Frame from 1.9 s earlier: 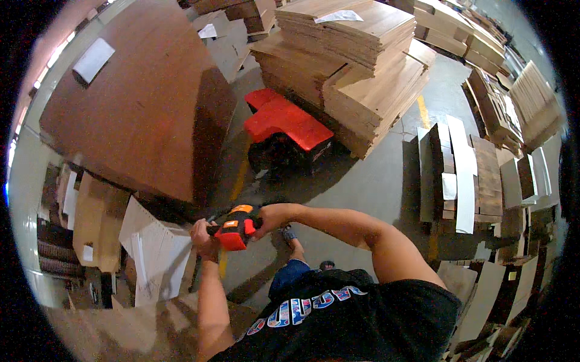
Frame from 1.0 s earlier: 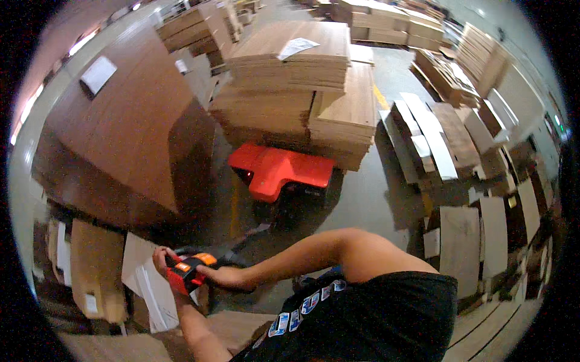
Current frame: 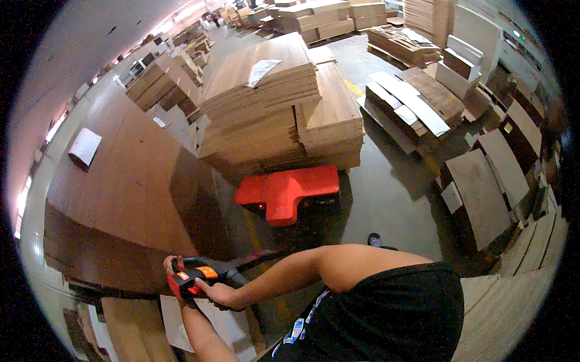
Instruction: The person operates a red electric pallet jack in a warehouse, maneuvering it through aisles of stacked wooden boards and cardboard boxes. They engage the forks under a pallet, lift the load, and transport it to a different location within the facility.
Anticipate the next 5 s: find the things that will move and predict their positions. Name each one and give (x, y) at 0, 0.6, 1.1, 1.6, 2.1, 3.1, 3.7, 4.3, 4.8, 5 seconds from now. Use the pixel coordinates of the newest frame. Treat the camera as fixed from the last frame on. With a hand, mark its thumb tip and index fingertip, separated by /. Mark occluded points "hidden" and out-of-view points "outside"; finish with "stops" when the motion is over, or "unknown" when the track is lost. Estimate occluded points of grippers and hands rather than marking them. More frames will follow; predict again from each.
red electric pallet jack: (285, 203) (291, 175) (315, 126) (329, 78) (315, 47) (288, 20) (289, 29) (282, 15) (283, 10) (283, 6)
pallet of light wooden boards with a paper sheet: (279, 112) (280, 98) (301, 67) (314, 38) (299, 21) (273, 4) (273, 13) outside outside outside
left hand: (183, 262)/(175, 258) (192, 222)/(183, 213) (219, 168)/(213, 160) (258, 102)/(262, 102) (268, 70)/(267, 67) (286, 38)/(282, 38) (297, 47)/(284, 42) (331, 82)/(329, 90) (260, 53)/(258, 58) (263, 31)/(263, 33)
right hand: (195, 277)/(210, 299) (197, 225)/(206, 253) (234, 152)/(231, 172) (295, 75)/(306, 98) (293, 44)/(304, 58) (298, 18)/(308, 23) (293, 27)/(286, 25) (273, 23)/(277, 29) (274, 16)/(277, 26) (288, 11)/(295, 19)

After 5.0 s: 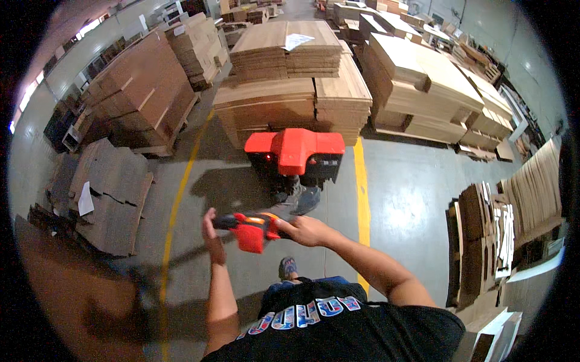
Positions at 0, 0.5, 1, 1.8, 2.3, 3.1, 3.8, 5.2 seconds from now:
red electric pallet jack: (294, 163) (291, 146) (297, 128) (344, 71) (328, 58) (299, 19) (285, 16) (288, 25)
pallet of light wooden boards with a paper sheet: (294, 89) (286, 76) (306, 66) (357, 30) (334, 22) outside outside outside
left hand: (208, 219)/(213, 211) (256, 206)/(262, 207) (272, 175)/(255, 169) (257, 106)/(248, 100) (255, 70)/(250, 66) (266, 26)/(264, 33) (254, 25)/(255, 30) (256, 47)/(255, 49)
right hand: (278, 222)/(289, 234) (336, 190)/(349, 203) (325, 133)/(334, 146) (313, 84)/(316, 107) (300, 49)/(304, 68) (301, 20)/(304, 29) (282, 18)/(286, 27) (285, 40)/(285, 48)

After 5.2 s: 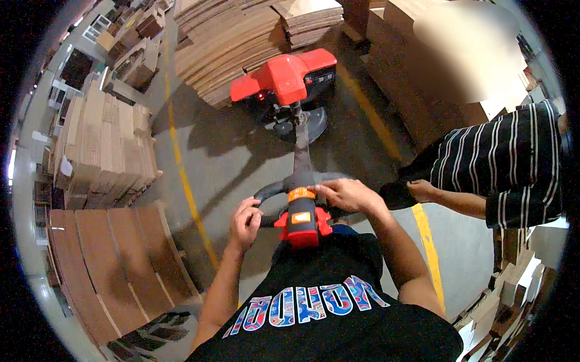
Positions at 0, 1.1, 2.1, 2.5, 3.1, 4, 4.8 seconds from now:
red electric pallet jack: (286, 92) (292, 87) (293, 79) (295, 73) (303, 84) (324, 150) (379, 270)
left hand: (258, 214)/(258, 212) (275, 220)/(266, 201) (255, 211)/(252, 201) (255, 192)/(253, 189) (309, 166)/(301, 162) (405, 214)/(393, 209) (429, 296)/(420, 293)
right hand: (317, 189)/(316, 190) (300, 173)/(306, 179) (282, 164)/(294, 175) (285, 144)/(294, 156) (361, 248)/(361, 243) (285, 328)/(284, 324) (281, 359)/(279, 356)

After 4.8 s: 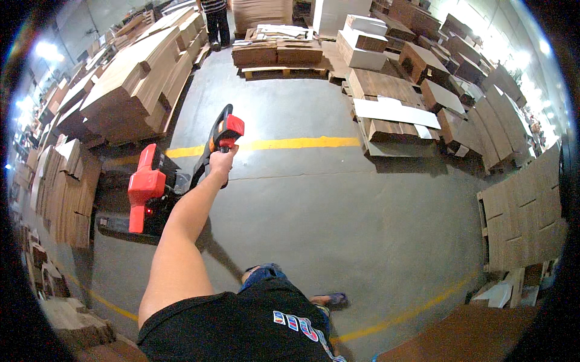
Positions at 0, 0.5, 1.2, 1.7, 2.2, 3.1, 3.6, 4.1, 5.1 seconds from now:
red electric pallet jack: (154, 190) (239, 197) (357, 202) (451, 199) (464, 197) (475, 186) (473, 189) (470, 204) (456, 240)
left hand: (236, 146)/(229, 157) (336, 182)/(323, 193) (439, 186)/(432, 193) (482, 187)/(478, 196) (495, 172)/(494, 181) (478, 136)/(480, 140) (473, 129)/(473, 133) (475, 145)/(475, 148) (490, 267)/(484, 273)
right hand: (334, 334)/(330, 335) (411, 299)/(407, 301) (438, 292)/(433, 294) (472, 236)/(468, 237) (480, 211)/(477, 214) (476, 188)/(474, 187) (471, 172)/(469, 175) (454, 136)/(450, 140) (497, 233)/(482, 238)

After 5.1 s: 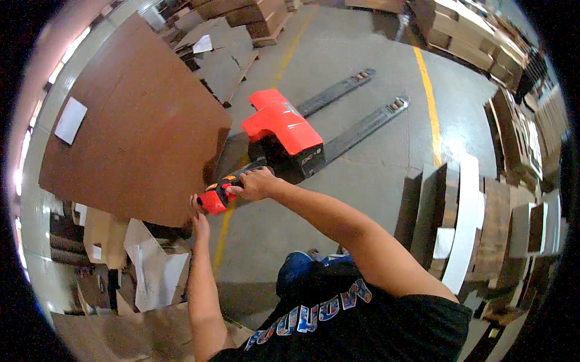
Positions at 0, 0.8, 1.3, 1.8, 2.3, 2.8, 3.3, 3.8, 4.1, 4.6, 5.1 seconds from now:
red electric pallet jack: (281, 134) (279, 106) (284, 93) (285, 71) (306, 64) (326, 66) (357, 50) (377, 53) (381, 52) (379, 46) (383, 47)
left hand: (192, 206)/(196, 201) (186, 152)/(190, 141) (182, 131)/(194, 133) (202, 85)/(211, 89) (207, 58)/(214, 65) (230, 42)/(237, 49) (304, 17)/(308, 23) (327, 18)/(330, 17) (347, 17)/(351, 18) (365, 23)/(369, 23) (375, 28)/(379, 29)
right hand: (229, 192)/(245, 183) (227, 134)/(238, 151) (216, 108)/(223, 130) (234, 71)/(241, 92) (222, 59)/(227, 74) (241, 52)/(239, 72) (299, 26)/(298, 41) (309, 19)/(307, 32) (325, 19)/(319, 29) (340, 20)/(331, 29) (353, 28)/(342, 37)

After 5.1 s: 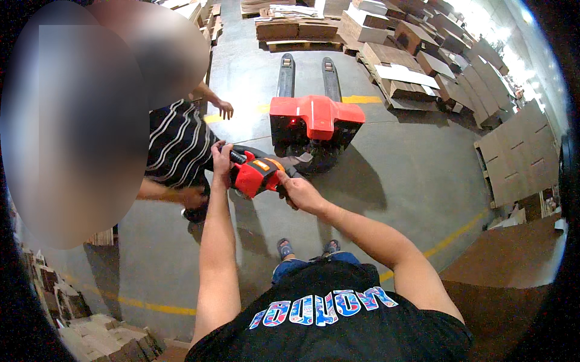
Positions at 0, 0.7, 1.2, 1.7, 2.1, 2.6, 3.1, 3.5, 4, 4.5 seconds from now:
red electric pallet jack: (315, 125) (317, 105) (306, 100) (300, 97) (303, 99) (295, 97) (279, 89) stops
left hand: (228, 145)/(223, 141) (250, 145)/(242, 142) (210, 154)/(206, 149) (249, 179)/(249, 181) (299, 192)/(298, 198) (289, 189)/(290, 195) (237, 172)/(239, 169) (238, 172)/(238, 168) (253, 176)/(253, 171) (251, 165)/(250, 162)
right hand: (279, 173)/(285, 199) (292, 168)/(297, 175) (254, 173)/(263, 190) (300, 185)/(308, 194) (352, 195)/(360, 190) (344, 183)/(352, 185) (293, 172)/(304, 168) (293, 166)/(289, 157) (312, 167)/(306, 160) (308, 163)/(300, 149)

